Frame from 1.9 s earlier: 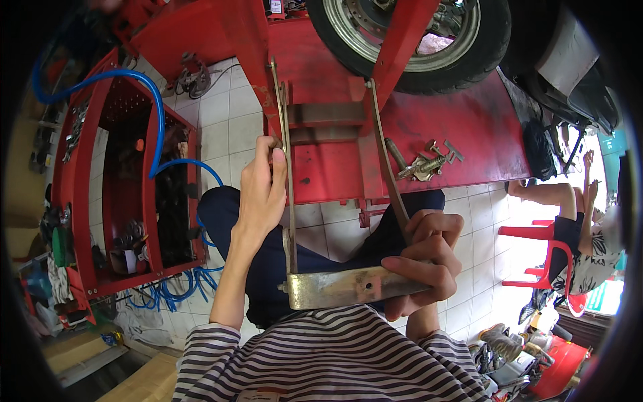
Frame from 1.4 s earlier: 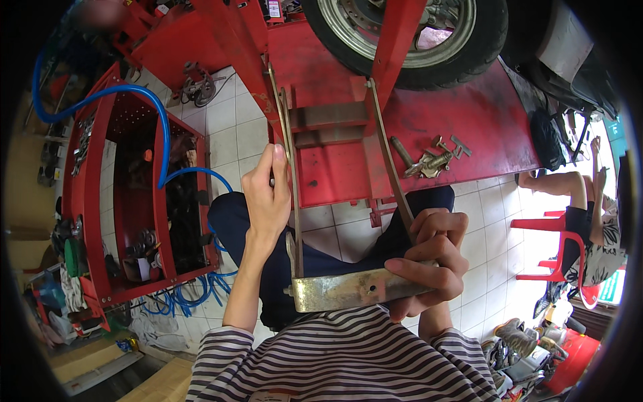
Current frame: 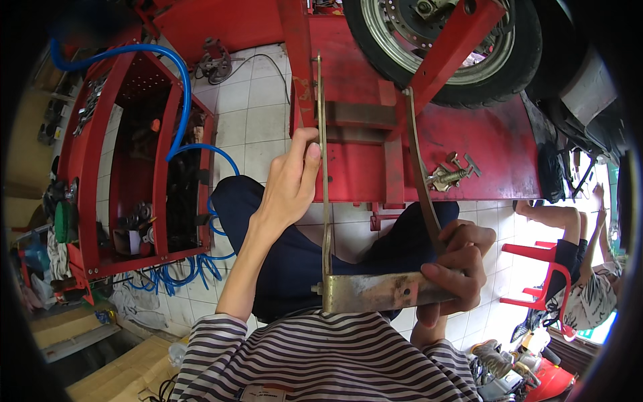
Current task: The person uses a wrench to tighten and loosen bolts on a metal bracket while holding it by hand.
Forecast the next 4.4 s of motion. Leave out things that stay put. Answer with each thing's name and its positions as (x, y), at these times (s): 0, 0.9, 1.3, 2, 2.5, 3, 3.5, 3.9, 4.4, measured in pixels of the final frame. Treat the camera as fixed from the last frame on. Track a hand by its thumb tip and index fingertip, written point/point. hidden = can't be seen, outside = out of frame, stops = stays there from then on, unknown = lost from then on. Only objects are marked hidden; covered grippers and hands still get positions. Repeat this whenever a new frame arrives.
U-shaped metal bracket: (377, 291) (377, 291) (377, 291) (377, 289) (384, 290) (374, 291) (367, 293) (364, 292) (365, 286)
small metal bolt: hidden (316, 149) (311, 149) (301, 150) (309, 161) (357, 179) (397, 195) hidden hidden
left hand: (316, 144)/(316, 142) (310, 133)/(307, 160) (316, 142)/(317, 148) (291, 128)/(290, 171) (301, 146)/(310, 177) (367, 179)/(357, 175) (405, 201)/(402, 193) (413, 172)/(406, 163) (385, 230)/(376, 219)
right hand: (404, 344)/(420, 266) (402, 343)/(421, 266) (407, 345)/(420, 266) (405, 342)/(423, 263) (413, 346)/(426, 265) (400, 340)/(414, 267) (384, 329)/(405, 270) (380, 331)/(396, 268) (376, 317)/(396, 266)

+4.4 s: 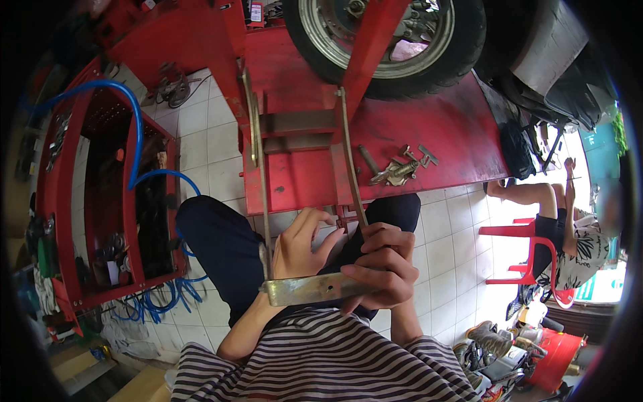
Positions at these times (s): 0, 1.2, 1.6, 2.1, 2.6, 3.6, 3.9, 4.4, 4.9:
U-shaped metal bracket: (316, 288) (308, 248) (311, 240) stops
silver wrench: hidden (287, 269) (291, 265) (302, 271) (336, 269) (378, 116) (364, 118) (355, 126) (356, 126)
left hand: (338, 232)/(327, 222) (280, 228)/(295, 239) (284, 220)/(290, 237) (283, 221)/(291, 237) (300, 232)/(299, 232) (298, 230)/(282, 213) stops
right hand: (333, 318)/(345, 266) (334, 248)/(328, 236) (332, 244)/(340, 239) (294, 274)/(296, 264) (346, 273)/(338, 273) (403, 124)/(397, 122) (370, 131)/(373, 128) (352, 140)/(353, 133) (350, 145)/(354, 139)

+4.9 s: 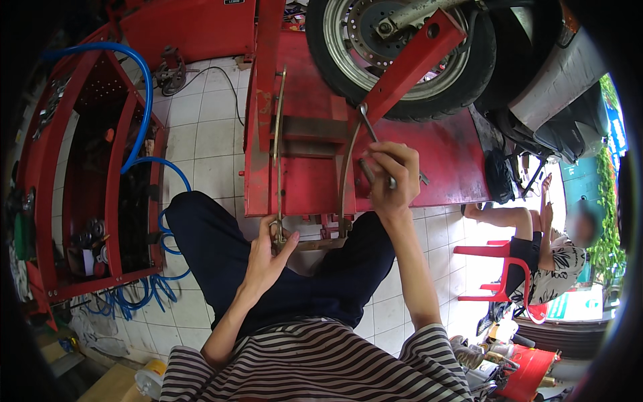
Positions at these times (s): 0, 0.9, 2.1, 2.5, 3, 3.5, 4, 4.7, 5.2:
U-shaped metal bracket: (313, 244) (329, 244) stops
silver wrench: (376, 141) (355, 176) (352, 169) (347, 155) (351, 147) (353, 146) (355, 145) (359, 143) (360, 143)
left hand: (297, 236)/(281, 219) (327, 208)/(331, 208) (337, 211)/(349, 197) (337, 186)/(350, 186) (340, 170)/(350, 178) (347, 169)/(353, 178) (353, 171)/(355, 181) (337, 179)/(329, 162) (347, 117)/(344, 104)
right hand: (365, 157)/(375, 153) (372, 168)/(354, 160) (347, 197)/(339, 172) (343, 181)/(339, 160) (356, 159)/(338, 145) (355, 149)/(336, 142) (361, 147)/(339, 144) (363, 143)/(354, 145) (364, 147)/(355, 147)

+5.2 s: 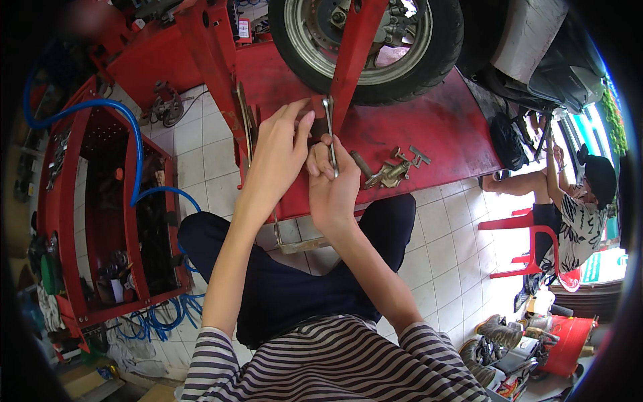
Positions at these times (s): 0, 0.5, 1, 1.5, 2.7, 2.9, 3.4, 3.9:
silver wrench: (331, 137) (334, 139) (323, 142) (331, 107) (324, 132) stops
left hand: (310, 114)/(308, 102) (324, 98)/(318, 104) (323, 96)/(317, 105) (321, 94)/(318, 110) (318, 110)/(316, 99) (317, 109)/(317, 98) (315, 111)/(316, 102) (317, 109)/(319, 104)
right hand: (336, 139)/(326, 142) (340, 138)/(329, 140) (308, 183)/(312, 163) (336, 120)/(337, 99) (330, 169)/(316, 156) (331, 163)/(317, 148) (332, 187)/(322, 175) (326, 172)/(329, 176)

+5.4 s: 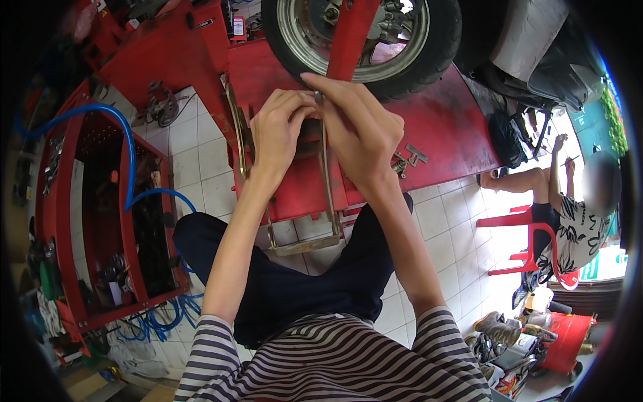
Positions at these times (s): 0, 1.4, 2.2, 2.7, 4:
silver wrench: (320, 97) hidden (313, 66) (306, 85) (290, 110)
left hand: (310, 107)/(310, 101) (311, 107)/(309, 95) (320, 91)/(315, 103) (315, 90)/(318, 104) (288, 100)/(298, 107)
right hand: (328, 96)/(316, 77) (310, 71)/(310, 29) (384, 108)/(412, 88) (416, 149)/(437, 144) (400, 175)/(410, 169)

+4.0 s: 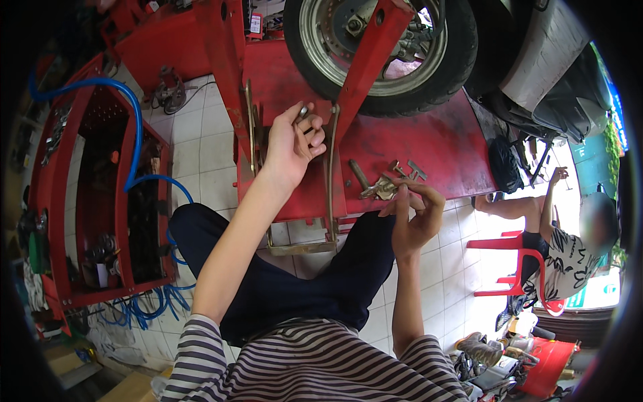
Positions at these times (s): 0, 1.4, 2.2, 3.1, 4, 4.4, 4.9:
silver wrench: (303, 114) (323, 151) (331, 150) (329, 151) (343, 116) (343, 91) (335, 72)
left hand: (302, 103)/(311, 112) (324, 117)/(331, 140) (331, 120)/(331, 140) (333, 117)/(326, 130) (327, 114)/(328, 104) (328, 111)/(328, 106) (332, 109)/(328, 108)
right hand: (402, 189)/(413, 184) (322, 181)/(312, 166) (321, 175)/(317, 166) (329, 174)/(320, 167) (344, 117)/(338, 94) (339, 96)/(342, 64) (404, 161)/(417, 157)

